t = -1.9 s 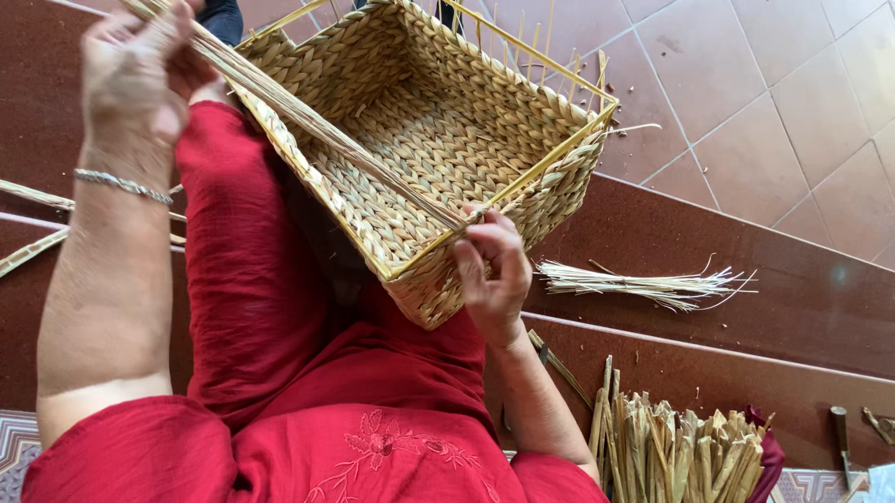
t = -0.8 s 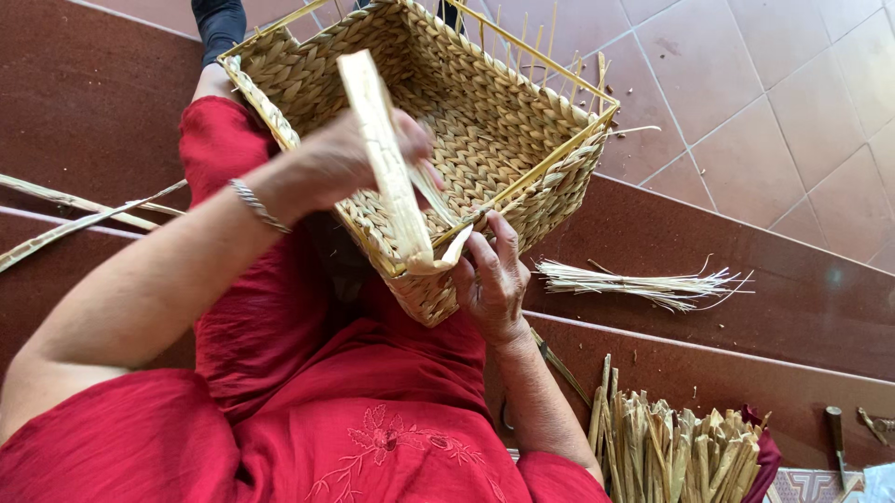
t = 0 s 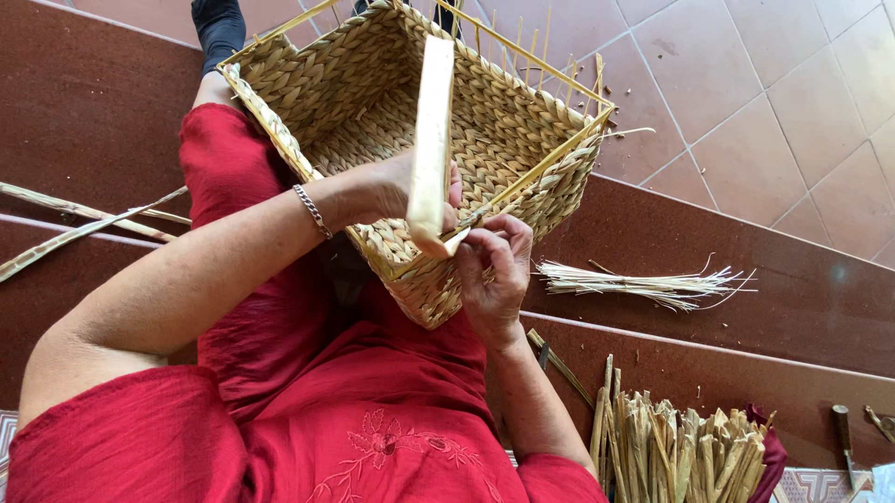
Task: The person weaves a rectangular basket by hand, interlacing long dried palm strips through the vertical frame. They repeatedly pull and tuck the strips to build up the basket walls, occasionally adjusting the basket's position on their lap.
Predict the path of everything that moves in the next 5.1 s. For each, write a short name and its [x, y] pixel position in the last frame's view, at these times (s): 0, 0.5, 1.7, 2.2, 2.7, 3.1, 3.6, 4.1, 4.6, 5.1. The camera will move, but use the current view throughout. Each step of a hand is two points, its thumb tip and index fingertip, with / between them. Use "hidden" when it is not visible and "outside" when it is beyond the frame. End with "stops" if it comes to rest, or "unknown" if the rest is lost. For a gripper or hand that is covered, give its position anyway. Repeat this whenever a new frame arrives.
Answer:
long flat dried palm strip: [434, 119] [420, 105] [472, 308] [469, 338] [454, 325] [439, 314] [390, 235] [307, 130] [288, 125] [381, 137]
left hand: [454, 229]/[454, 205] [456, 226]/[461, 206] [440, 250]/[460, 236] [436, 250]/[448, 234] [442, 250]/[432, 245] [444, 269]/[433, 244] [402, 195]/[412, 205] [167, 19]/outside [130, 18]/[146, 23] [416, 187]/[420, 183]
right hand: [461, 242]/[466, 232] [454, 238]/[469, 226] [522, 450]/[518, 449] [495, 370]/[490, 346] [445, 303]/[452, 315] [424, 332]/[439, 332] [457, 235]/[451, 224] [464, 233]/[464, 208] [458, 261]/[451, 242] [458, 267]/[460, 245]

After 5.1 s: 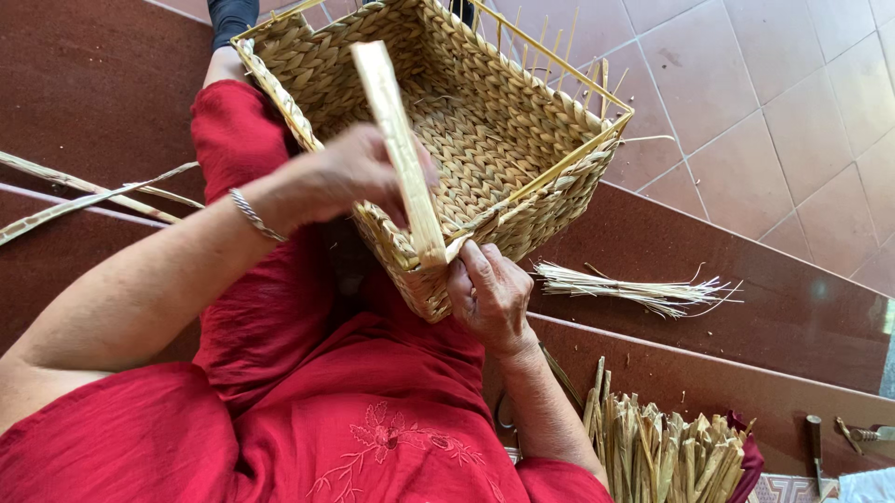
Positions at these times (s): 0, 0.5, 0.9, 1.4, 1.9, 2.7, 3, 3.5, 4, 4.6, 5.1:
long flat dried palm strip: [392, 126] [399, 125] [434, 124] [396, 142] [461, 283] [468, 344] [468, 324] [438, 304] [414, 330] [279, 141] [326, 142]
left hand: [423, 178]/[427, 174] [444, 230]/[446, 208] [455, 232]/[452, 212] [447, 225]/[450, 218] [445, 243]/[462, 223] [439, 248]/[452, 238] [432, 238]/[446, 227] [439, 255]/[440, 247] [432, 274]/[427, 246] [308, 102]/[318, 108] [213, 14]/[209, 17]
right hand: [460, 261]/[465, 239] [461, 255]/[463, 234] [456, 256]/[464, 235] [460, 248]/[461, 246] [491, 338]/[489, 341] [492, 462]/[498, 450] [483, 335]/[477, 306] [425, 324]/[437, 337] [405, 368]/[417, 359] [449, 237]/[448, 231] [451, 266]/[457, 244]

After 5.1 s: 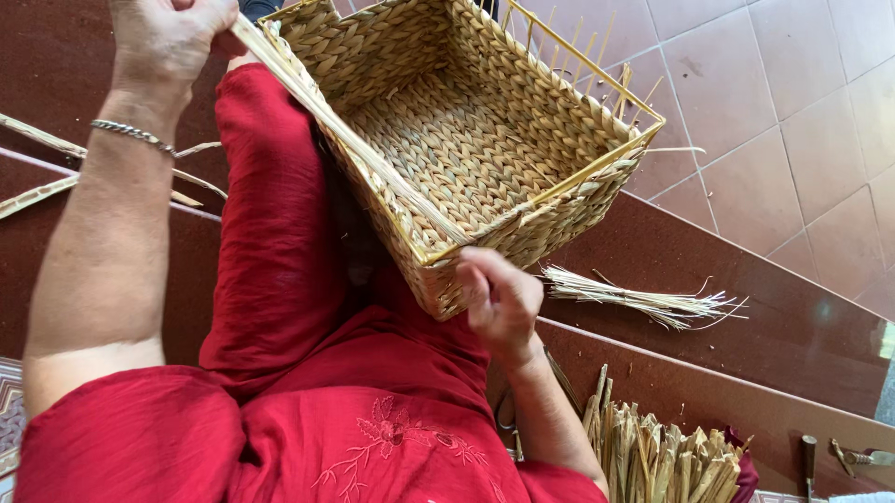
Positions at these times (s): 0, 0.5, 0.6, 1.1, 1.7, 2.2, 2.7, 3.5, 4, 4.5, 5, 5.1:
long flat dried palm strip: [343, 133] [321, 125] [329, 119] [379, 169] [423, 168] [401, 163] [449, 256] [469, 345] [467, 325] [447, 325] [402, 319] [402, 318]
left hand: outside outside/[234, 2] [259, 39]/[285, 40] [439, 235]/[431, 219] [458, 248]/[453, 221] [452, 243]/[460, 220] [450, 247]/[455, 229] [442, 252]/[447, 243] [441, 256]/[427, 254] [444, 258]/[436, 252] [431, 262]/[434, 248] [428, 263]/[434, 249]
right hand: [462, 267]/[470, 245] [434, 278]/[450, 259] [438, 279]/[453, 262] [437, 287]/[454, 259] [455, 272]/[471, 249] [446, 271]/[463, 251] [462, 335]/[468, 329] [493, 451]/[501, 458] [454, 315]/[460, 319] [437, 338]/[447, 356] [477, 260]/[481, 239] [469, 253]/[476, 230]

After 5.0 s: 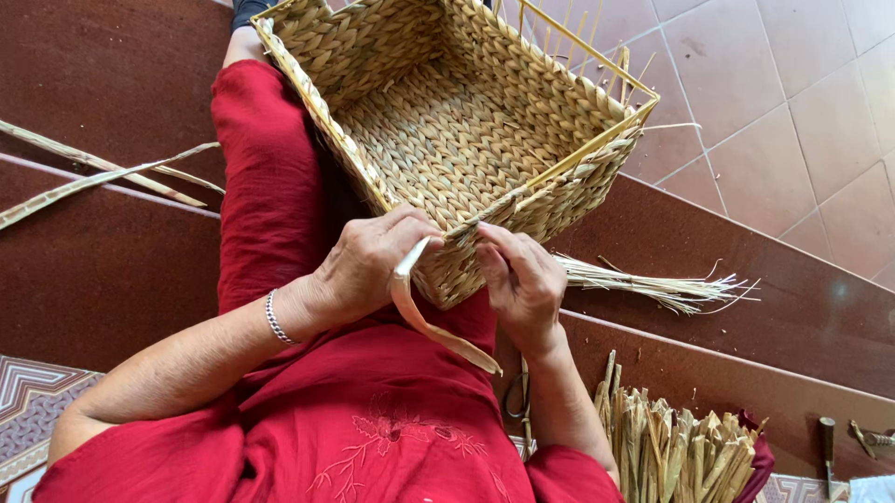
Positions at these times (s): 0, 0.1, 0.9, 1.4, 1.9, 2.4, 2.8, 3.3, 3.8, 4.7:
long flat dried palm strip: [406, 307] [405, 306] [405, 305] [416, 295] [352, 157] [323, 131] [345, 135] [378, 141] [394, 130] [388, 137]
left hand: [433, 250]/[435, 235] [430, 251]/[435, 236] [435, 253]/[436, 241] [439, 251]/[435, 237] [357, 154]/[378, 151] [231, 6]/outside unknown
right hand: [479, 246]/[482, 225] [471, 240]/[477, 216] [474, 245]/[468, 212] [466, 242]/[459, 225] [466, 242]/[460, 214] [432, 275]/[449, 246] [430, 272]/[449, 247] [433, 274]/[453, 247] [433, 266]/[461, 239] [456, 255]/[463, 237]

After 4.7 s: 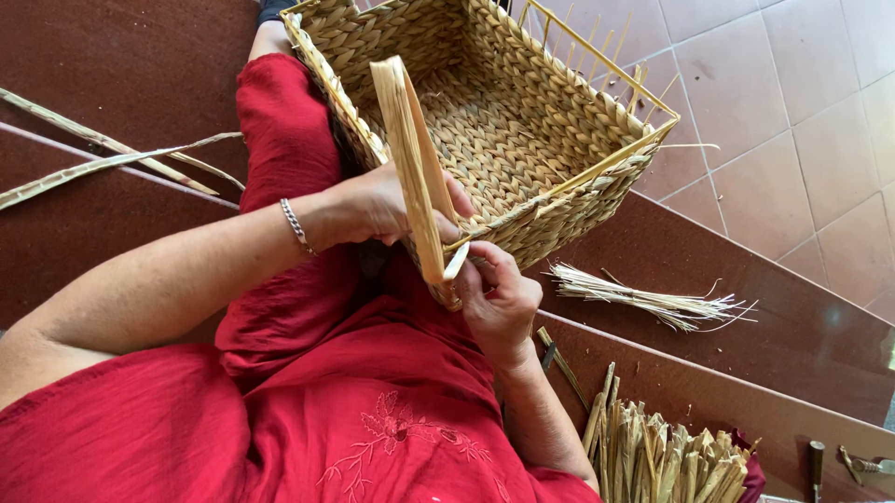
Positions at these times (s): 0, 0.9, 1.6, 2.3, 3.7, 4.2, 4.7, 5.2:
rectangular woven basket: [466, 134] [463, 138] [463, 135] [461, 136] [379, 96] [407, 91] [408, 92] [402, 104]
long flat dried palm strip: [406, 140] [473, 314] [477, 334] [441, 298] [546, 246] [591, 240] [476, 236] outside
left hand: [455, 237]/[462, 216] [453, 246]/[466, 241] [448, 255]/[457, 234] [448, 257]/[450, 238] [480, 179]/[430, 171] [507, 191]/[529, 140] [560, 167]/[585, 131] outside
right hand: [465, 260]/[473, 243] [519, 408]/[513, 413] [496, 377]/[499, 340] [430, 315]/[443, 330] [540, 133]/[537, 121] [596, 203]/[587, 211] [516, 223]/[518, 208] [583, 164]/[579, 142]

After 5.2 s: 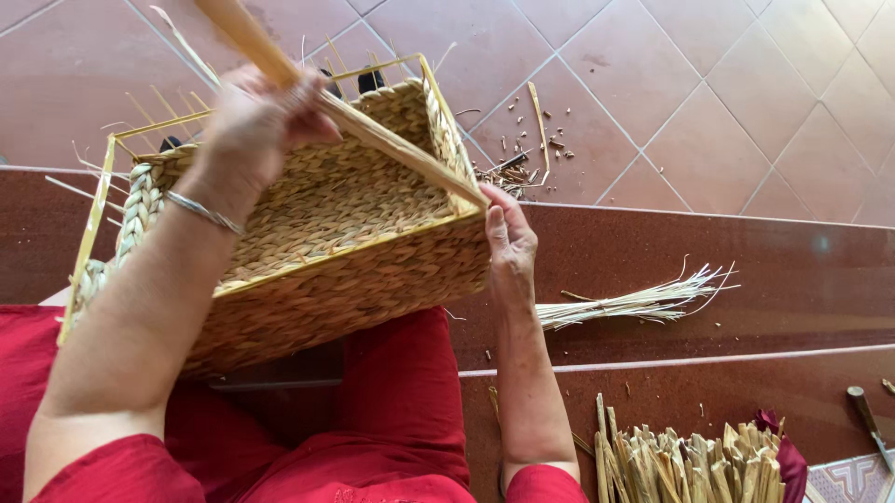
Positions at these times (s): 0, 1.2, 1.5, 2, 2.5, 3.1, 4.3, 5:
long flat dried palm strip: [315, 95] [425, 54] [440, 51] [475, 43] [471, 38] [475, 50] [455, 311] [449, 319]
left hand: [315, 71]/[321, 79] [473, 169]/[474, 156] [477, 184]/[477, 161] [468, 202]/[468, 173] [483, 192]/[487, 163] [480, 197]/[488, 174] [465, 198]/[483, 163] [470, 196]/[465, 192]
right hand: [489, 213]/[481, 191] [483, 209]/[491, 179] [483, 214]/[502, 185] [475, 210]/[498, 193] [475, 206]/[500, 189] [466, 212]/[486, 211] [449, 456]/[450, 450] [456, 268]/[451, 282]

